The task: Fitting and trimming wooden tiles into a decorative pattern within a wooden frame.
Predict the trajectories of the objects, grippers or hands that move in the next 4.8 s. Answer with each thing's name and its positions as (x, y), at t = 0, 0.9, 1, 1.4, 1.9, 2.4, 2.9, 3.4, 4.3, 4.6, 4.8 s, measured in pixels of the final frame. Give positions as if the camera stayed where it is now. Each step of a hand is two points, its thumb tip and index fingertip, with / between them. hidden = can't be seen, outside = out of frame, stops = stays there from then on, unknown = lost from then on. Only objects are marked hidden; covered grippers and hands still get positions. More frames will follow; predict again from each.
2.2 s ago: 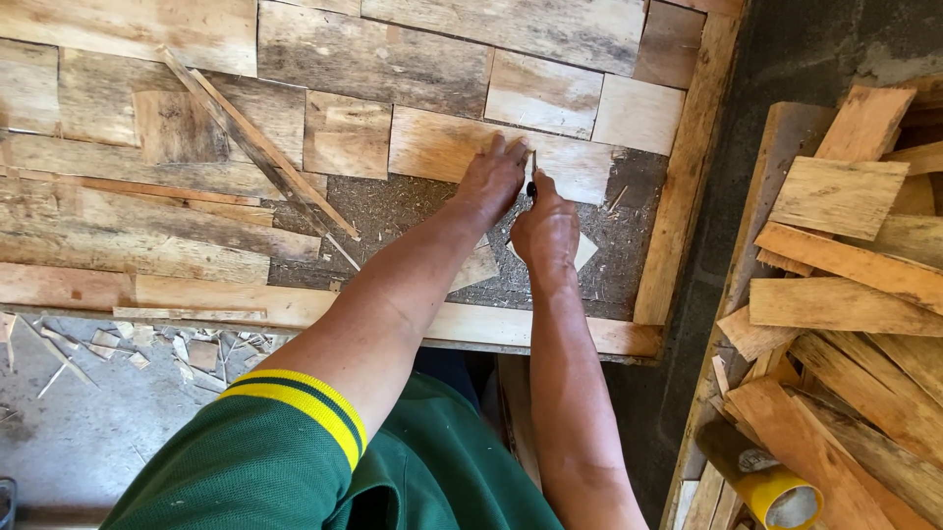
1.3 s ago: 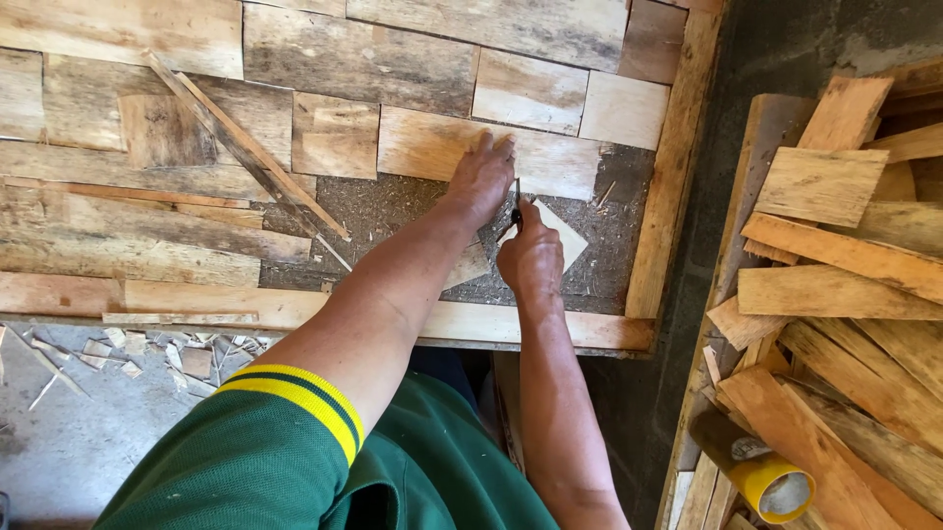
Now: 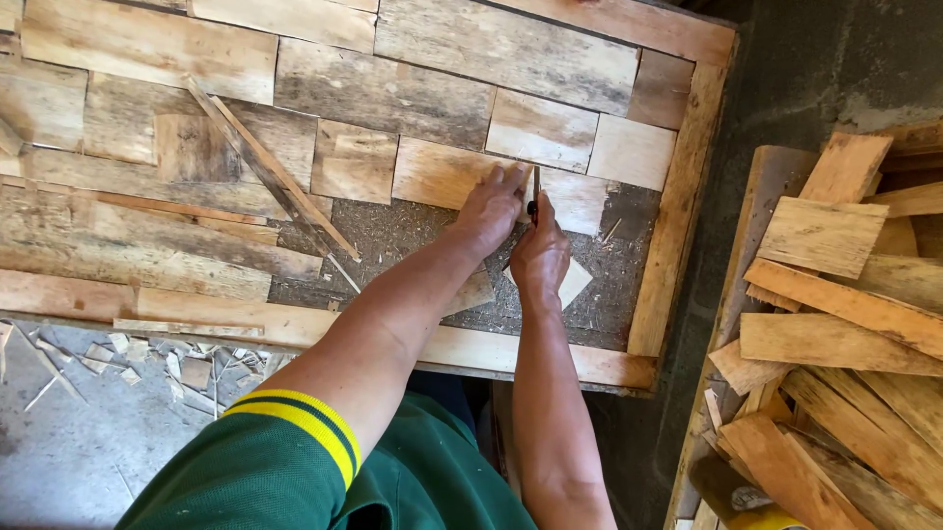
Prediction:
red utility knife: (535, 211) (535, 200) (537, 201) (534, 221) (525, 251) (536, 210) (529, 201) (534, 193) (523, 254) (528, 256) (538, 214)
left hand: (521, 218)/(525, 181) (518, 204)/(515, 196) (515, 206)/(514, 193) (512, 202)/(517, 167) (529, 190)/(511, 199) (496, 207)/(503, 204) (515, 218)/(509, 207) (514, 196)/(510, 191) (501, 205)/(505, 203) (519, 193)/(515, 173) (517, 197)/(512, 188)
right hand: (536, 226)/(545, 194) (544, 217)/(543, 187) (542, 221)/(540, 190) (542, 238)/(538, 213) (535, 267)/(528, 241) (537, 226)/(548, 196) (528, 216)/(541, 186) (537, 205)/(541, 179) (535, 273)/(529, 245) (534, 264)/(534, 234) (536, 231)/(547, 202)

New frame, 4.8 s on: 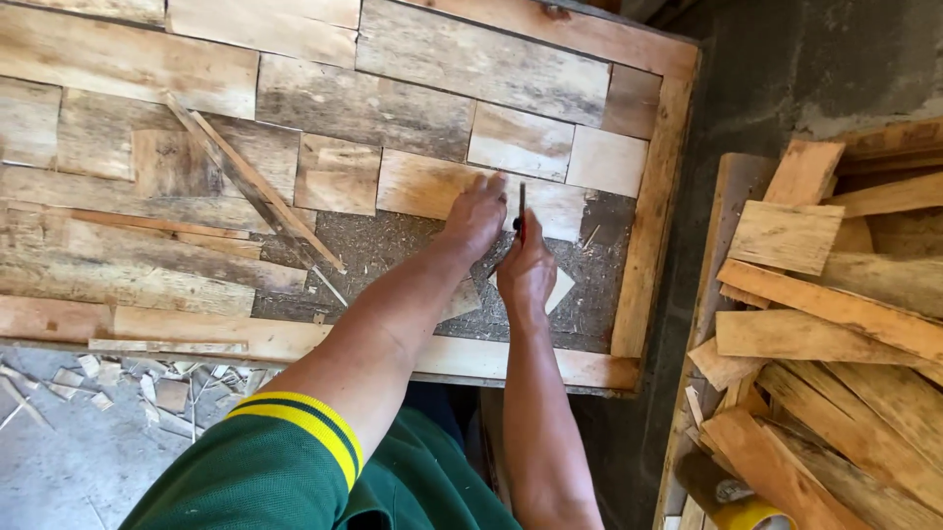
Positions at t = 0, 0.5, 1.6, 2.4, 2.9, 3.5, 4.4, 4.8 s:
red utility knife: (522, 225) (517, 215) (512, 250) (520, 319) stops
left hand: (500, 209)/(496, 201) (485, 233)/(492, 222) (476, 225)/(494, 206) (511, 204)/(504, 181) (490, 216)/(504, 196) (478, 225)/(488, 222) (470, 218)/(498, 202) (505, 209)/(499, 198)
right hand: (520, 242)/(529, 213) (517, 230)/(528, 202) (517, 265)/(513, 238) (522, 333)/(529, 324) (571, 229)/(600, 216) (564, 206)/(565, 214) (608, 242)/(615, 252) (517, 341)/(533, 316)

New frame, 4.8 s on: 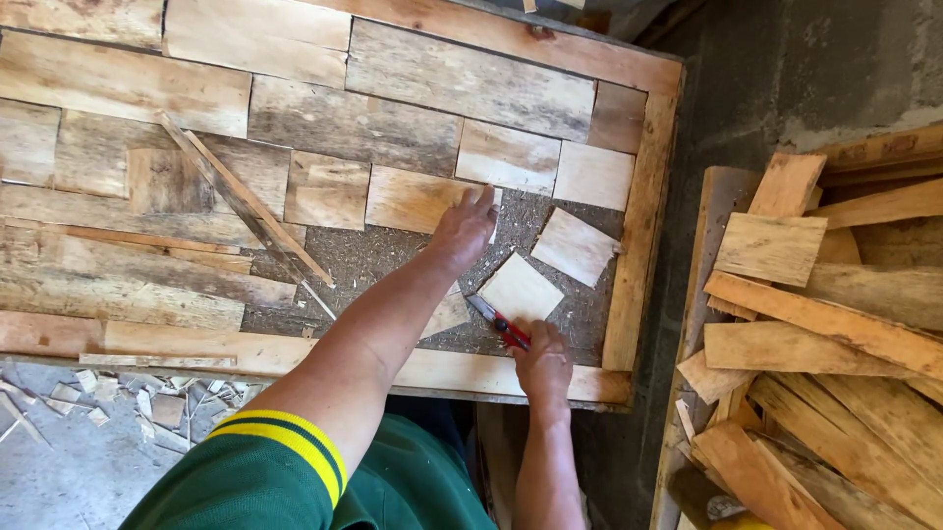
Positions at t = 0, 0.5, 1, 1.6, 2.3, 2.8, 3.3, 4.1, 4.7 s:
red utility knife: (508, 328) (547, 316) (513, 229) (506, 222) (505, 336) (532, 359) stops
long orange-streaked wooden tile: (432, 203) (432, 203) (432, 203) (432, 203) (432, 203) (432, 203) (445, 212) (444, 221) (444, 221)
wooden tile offcut with a ragged end: (575, 246) (575, 246) (575, 246) (575, 246) (575, 246) (575, 246) (575, 246) (581, 255) (582, 285)
brownish square wooden tile: (448, 311) (448, 311) (448, 311) (448, 311) (448, 311) (448, 311) (448, 311) (448, 312) (422, 323)
left hand: (492, 221)/(487, 210) (488, 222)/(490, 212) (478, 230)/(491, 212) (475, 229)/(490, 214) (473, 227)/(480, 220) (413, 226)/(426, 210) (389, 237)/(386, 209) (428, 327)/(427, 290) (392, 322)/(393, 310)
right hand: (506, 353)/(522, 327) (540, 336)/(554, 318) (520, 252)/(524, 221) (512, 248)/(516, 216) (508, 359)/(519, 352) (520, 291)/(525, 279) (498, 253)/(510, 232) (581, 276)/(607, 224) (597, 297)/(599, 297)

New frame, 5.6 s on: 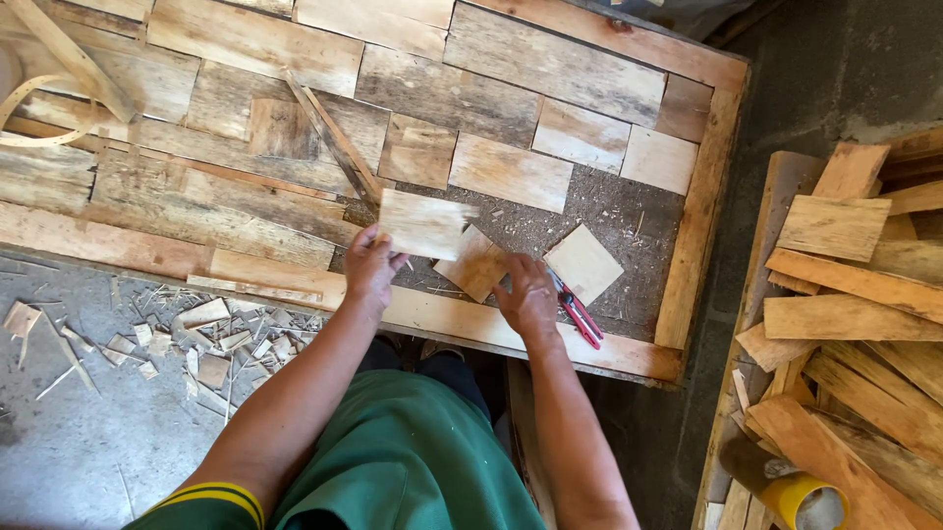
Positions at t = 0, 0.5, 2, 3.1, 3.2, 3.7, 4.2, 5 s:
wooden tile offcut with a ragged end: (424, 224) (439, 263) stops
pale square wooden tile: (582, 264) (577, 259) (570, 277) (562, 240) (568, 241) (572, 277) (602, 218) (590, 201)
left hand: (388, 236)/(387, 223) (400, 259)/(403, 247) (532, 269)/(531, 252) (549, 249)/(544, 246) (552, 252)/(544, 245) (546, 256)/(546, 236) (539, 209)/(548, 195) (538, 215)/(555, 198)
right hand: (497, 285)/(510, 258) (581, 290)/(618, 249) (598, 292)/(605, 291) (605, 282)/(599, 270) (591, 280)/(589, 268) (630, 276)/(630, 257) (623, 241)/(633, 230) (611, 221)/(616, 212)

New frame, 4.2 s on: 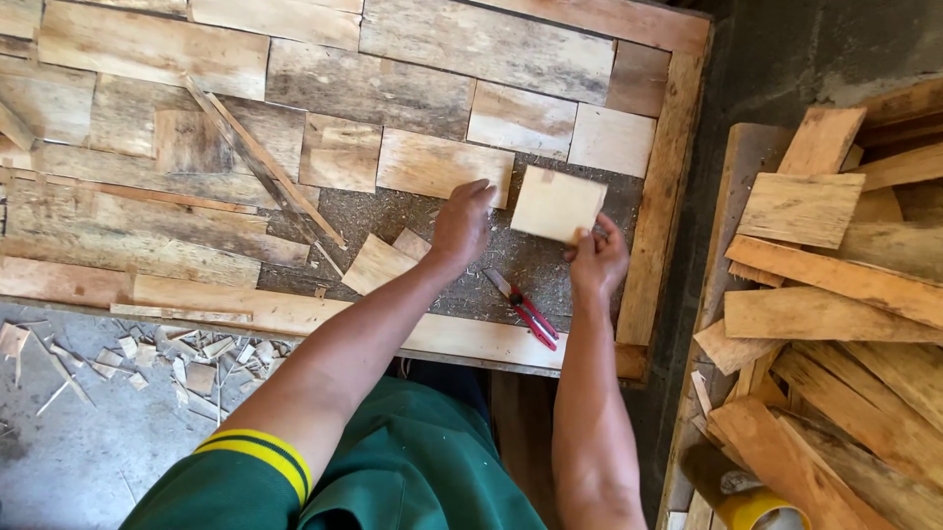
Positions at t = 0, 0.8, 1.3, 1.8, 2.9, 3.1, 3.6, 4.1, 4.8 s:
red utility knife: (525, 309) (525, 309) (525, 309) (525, 309) (539, 287) (554, 248) (547, 225) stops
pale square wooden tile: (558, 206) (548, 186) (548, 188) (546, 186) (549, 192) stops
left hand: (484, 202)/(493, 185) (487, 206)/(507, 185) (486, 205)/(507, 184) (491, 199)/(500, 198) (524, 195)/(527, 171) (524, 197)/(528, 175) (525, 202)/(530, 177) (523, 202)/(530, 176) (518, 205)/(520, 186)
right hand: (581, 233)/(595, 218) (573, 208)/(580, 197) (567, 212)/(581, 196) (573, 214)/(579, 196) (548, 288)/(541, 288) (566, 244)/(563, 248) (575, 229)/(560, 224) (581, 230)/(562, 224) (584, 227)/(560, 224)

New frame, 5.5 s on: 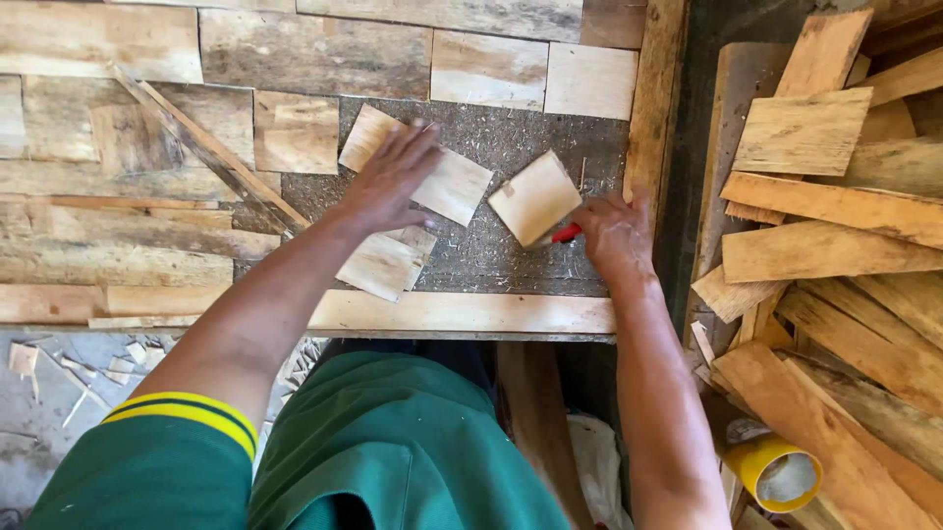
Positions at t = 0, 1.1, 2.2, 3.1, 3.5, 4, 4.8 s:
red utility knife: (569, 233) (576, 235) (576, 235) (576, 235) (576, 235) (571, 243) (595, 274)
long orange-streaked wooden tile: (417, 165) (402, 165) (411, 134) stops
pale square wooden tile: (535, 199) (535, 199) (535, 199) (535, 199) (535, 199) (535, 199) (548, 217)
left hand: (431, 228)/(442, 149) (317, 187)/(321, 158) (342, 183)/(337, 143) (343, 174)/(344, 138) (343, 173)/(346, 141) (412, 211)/(411, 178) (501, 233)/(560, 205)
right hand: (592, 219)/(570, 220) (453, 210)/(451, 146) (476, 162)/(501, 139) (466, 163)/(487, 137) (464, 166)/(484, 136) (595, 256)/(600, 223) (611, 278)/(604, 264)

